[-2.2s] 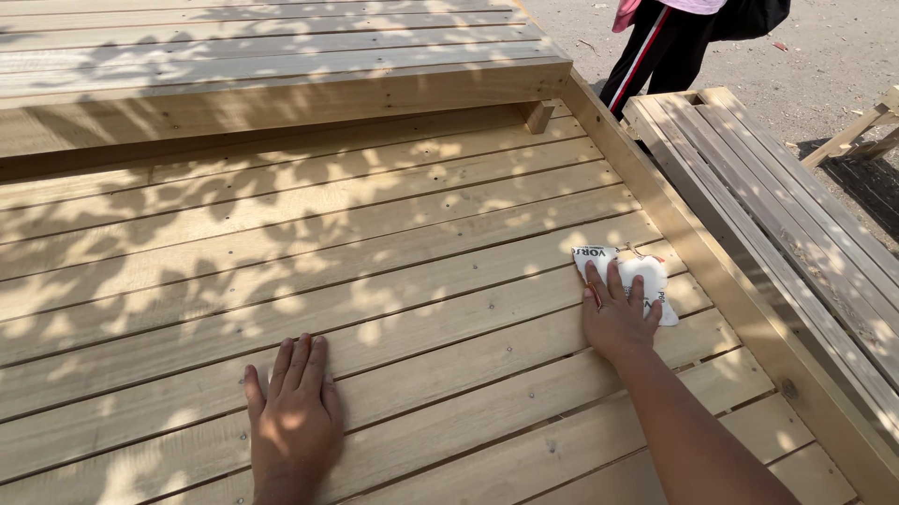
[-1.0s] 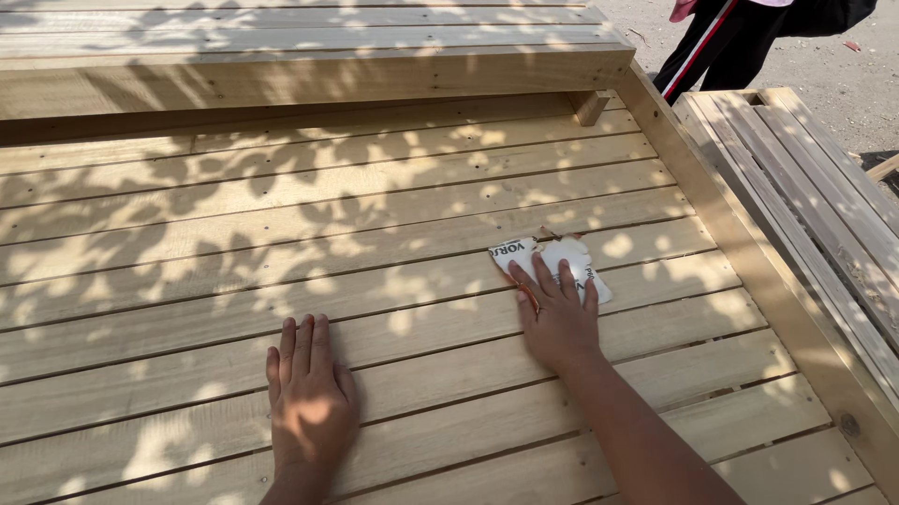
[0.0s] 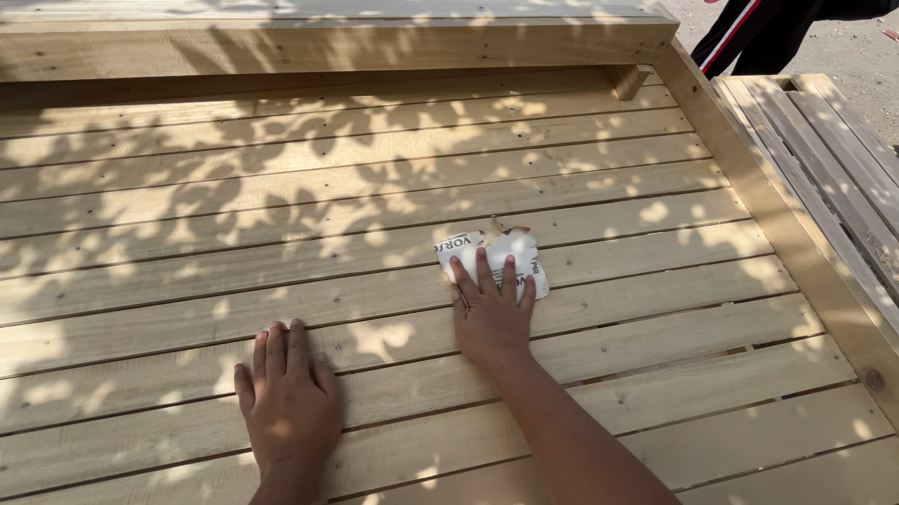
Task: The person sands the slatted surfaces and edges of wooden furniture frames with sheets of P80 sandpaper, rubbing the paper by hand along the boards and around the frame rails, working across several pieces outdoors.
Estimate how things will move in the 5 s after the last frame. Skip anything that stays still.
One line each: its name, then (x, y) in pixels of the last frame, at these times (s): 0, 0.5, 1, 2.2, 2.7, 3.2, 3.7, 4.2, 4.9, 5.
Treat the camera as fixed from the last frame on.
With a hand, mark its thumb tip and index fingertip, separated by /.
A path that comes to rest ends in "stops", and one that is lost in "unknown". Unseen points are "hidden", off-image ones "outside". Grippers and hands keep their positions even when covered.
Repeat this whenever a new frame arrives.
torn white-backed sandpaper sheet: (492, 265) (692, 266) (450, 318) (719, 285) (641, 326) (437, 353) (571, 355) (585, 362) (510, 385) (623, 358)
left hand: (321, 358)/(292, 324) (313, 357)/(289, 320) (315, 356)/(292, 322) (469, 356)/(425, 320) (364, 375)/(339, 332) (298, 391)/(274, 357) (309, 398)/(283, 359) (260, 388)/(214, 367) (309, 425)/(265, 412) (347, 423)/(295, 407)
right hand: (457, 298)/(457, 262) (653, 277)/(655, 244) (412, 359)/(402, 321) (660, 284)/(663, 252) (607, 352)/(593, 315) (399, 405)/(384, 361) (521, 370)/(523, 326) (543, 386)/(536, 344) (477, 433)/(457, 394) (588, 388)/(572, 349)

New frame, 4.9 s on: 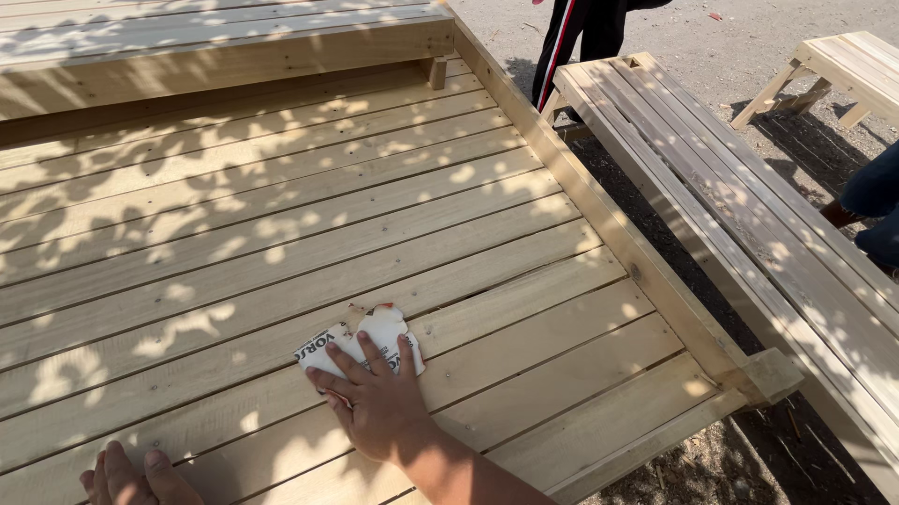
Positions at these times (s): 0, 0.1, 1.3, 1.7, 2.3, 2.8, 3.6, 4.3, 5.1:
torn white-backed sandpaper sheet: (361, 352) (462, 308) (365, 382) (559, 338) (534, 342) (333, 442) (439, 399) (276, 439) outside
left hand: (137, 419)/(92, 418) (184, 412)/(131, 410) (131, 498)/(92, 454) (247, 477)/(218, 433) (252, 464)/(212, 425) (178, 498)/(174, 463) (151, 476)/(155, 442) outside outside
right hand: (330, 400)/(312, 371) (434, 340)/(419, 310) (330, 427)/(312, 389) (500, 352)/(500, 311) (492, 371)/(486, 332) outside/(274, 482) (416, 456)/(396, 413) (250, 492)/(239, 449) outside/(86, 477)

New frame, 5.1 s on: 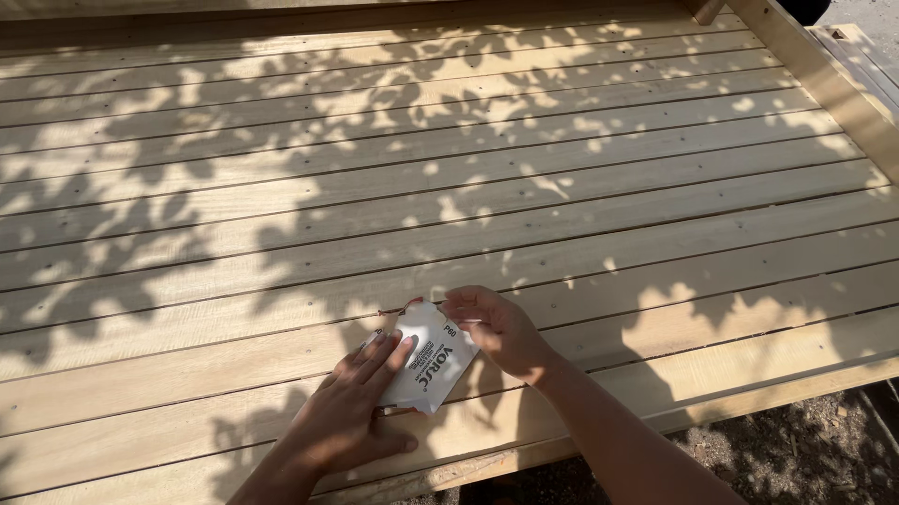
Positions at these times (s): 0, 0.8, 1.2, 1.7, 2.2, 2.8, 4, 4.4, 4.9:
torn white-backed sandpaper sheet: (427, 358) (271, 284) (459, 215) (464, 186) (210, 225) (293, 178) (416, 192) (388, 196) (197, 270)
left hand: (407, 432)/(404, 338) (316, 298)/(300, 256) (477, 245)/(485, 220) (493, 214)/(491, 181) (267, 207)/(247, 180) (330, 183)/(324, 154) (436, 220)/(441, 194) (424, 221)/(415, 187) (238, 271)/(235, 237)
right hand: (465, 332)/(441, 290) (519, 232)/(525, 197) (534, 225)/(538, 198) (523, 222)/(540, 195) (515, 220)/(546, 193) (516, 219)/(548, 191) (525, 215)/(552, 189) (538, 198)/(573, 180) (530, 235)/(545, 208)

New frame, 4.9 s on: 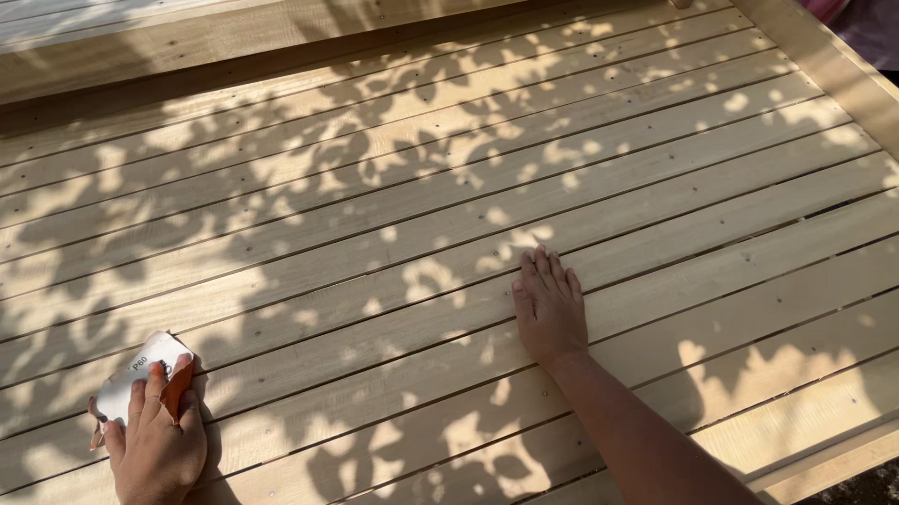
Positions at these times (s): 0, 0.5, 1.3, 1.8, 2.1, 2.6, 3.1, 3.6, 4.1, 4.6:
torn white-backed sandpaper sheet: (145, 386) (477, 306) (483, 337) (354, 382) (534, 391) (244, 496) (555, 450) (472, 471) outside (697, 393)
left hand: (193, 376)/(186, 335) (500, 345)/(511, 309) (505, 380)/(517, 342) (385, 419)/(394, 375) (529, 453)/(546, 428) outside/(284, 462) (562, 500)/(581, 488) (489, 504)/(497, 453) outside (718, 440)/(710, 419)
right hand: (512, 281)/(526, 245) (547, 308)/(564, 266) (567, 310)/(577, 265) (558, 345)/(575, 300) (598, 359)/(618, 312) (599, 340)/(596, 304) (652, 332)/(613, 318) (637, 330)/(603, 318) (688, 340)/(641, 319) (764, 366)/(720, 322)

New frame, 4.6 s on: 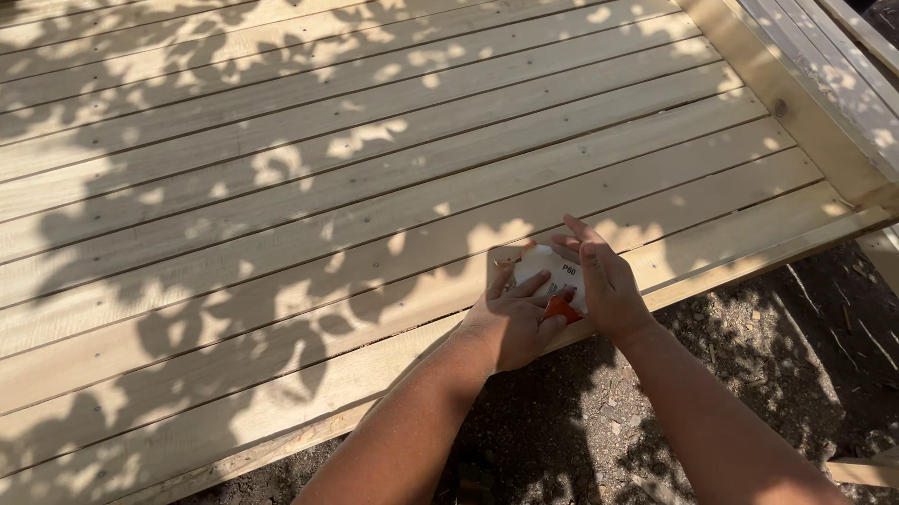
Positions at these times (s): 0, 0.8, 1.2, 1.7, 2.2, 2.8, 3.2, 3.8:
torn white-backed sandpaper sheet: (548, 283) (638, 256) (314, 380) (491, 298) (230, 355) (52, 344) (445, 247) (52, 239)
left hand: (557, 319)/(562, 308) (625, 318)/(647, 284) (311, 413)/(331, 396) (497, 331)/(508, 323) (257, 381)/(275, 367) (134, 318)/(93, 284) (484, 288)/(483, 254) (117, 256)/(107, 219)
right hand: (586, 243)/(566, 216) (627, 277)/(640, 213) (599, 262)/(605, 206) (539, 219)/(534, 181) (448, 230)/(444, 214) (473, 220)/(472, 211) (466, 194)/(472, 186) (331, 195)/(359, 170)

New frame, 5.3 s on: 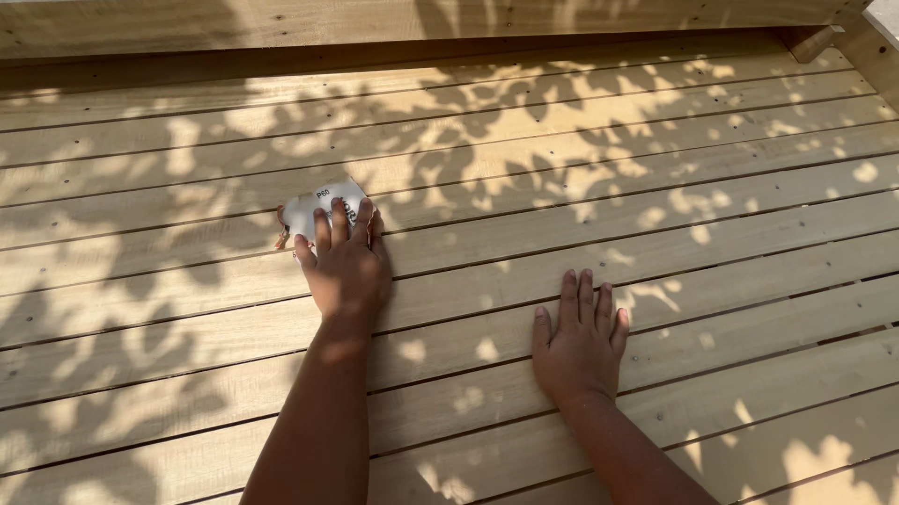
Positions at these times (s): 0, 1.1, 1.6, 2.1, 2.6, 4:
torn white-backed sandpaper sheet: (327, 216) (507, 211) (178, 253) (618, 184) (248, 242) (435, 332)
left hand: (377, 225)/(364, 194) (540, 232)/(543, 203) (223, 249)/(213, 213) (652, 205)/(656, 180) (295, 228)/(279, 197) (470, 374)/(480, 331)
right hand: (542, 313)/(575, 273) (537, 313)/(572, 274) (593, 289)/(620, 247) (588, 293)/(644, 251) (589, 285)/(637, 250) (535, 260)/(565, 233)

